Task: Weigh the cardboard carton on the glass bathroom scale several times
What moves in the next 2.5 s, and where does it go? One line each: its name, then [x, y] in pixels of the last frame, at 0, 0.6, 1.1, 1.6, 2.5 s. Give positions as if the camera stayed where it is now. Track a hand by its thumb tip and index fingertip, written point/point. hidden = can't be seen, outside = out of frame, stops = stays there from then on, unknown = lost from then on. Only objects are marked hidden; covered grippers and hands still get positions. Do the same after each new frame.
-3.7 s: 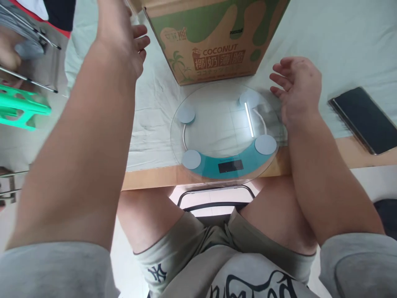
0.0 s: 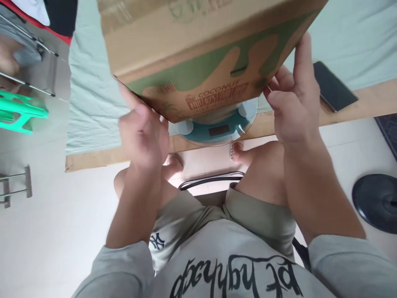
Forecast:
brown and green cardboard carton: [211, 48] [217, 62] stops
left hand: [147, 106]/[162, 84] [160, 118]/[171, 90] [143, 110]/[138, 135] [148, 115]/[145, 137] [157, 119]/[145, 139]
right hand: [263, 102]/[286, 29] [258, 111]/[270, 63] [293, 95]/[294, 118] unknown

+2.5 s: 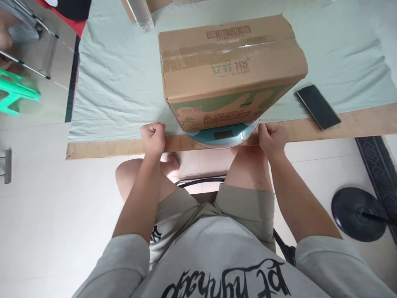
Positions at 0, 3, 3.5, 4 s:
brown and green cardboard carton: [230, 73] hidden hidden [212, 33]

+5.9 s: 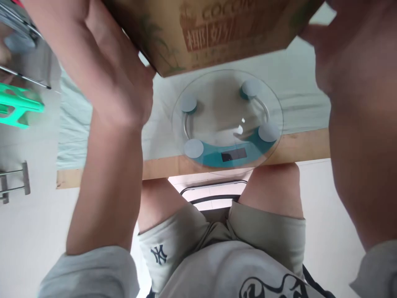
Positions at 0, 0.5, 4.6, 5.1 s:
brown and green cardboard carton: [224, 54] [252, 76] outside outside

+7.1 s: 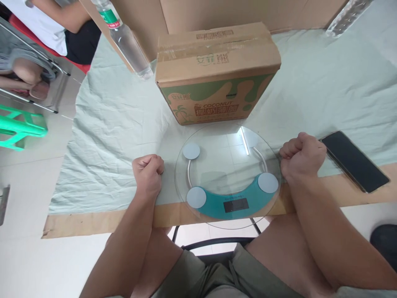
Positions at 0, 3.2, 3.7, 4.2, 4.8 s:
brown and green cardboard carton: [217, 74] [217, 74] [217, 74] [243, 148] [214, 68]

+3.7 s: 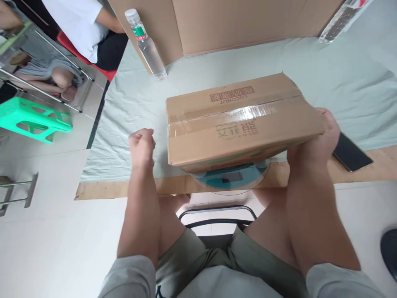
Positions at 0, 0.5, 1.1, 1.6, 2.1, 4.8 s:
brown and green cardboard carton: [241, 128] [238, 129] [217, 65] [218, 72] [219, 73] [218, 76]

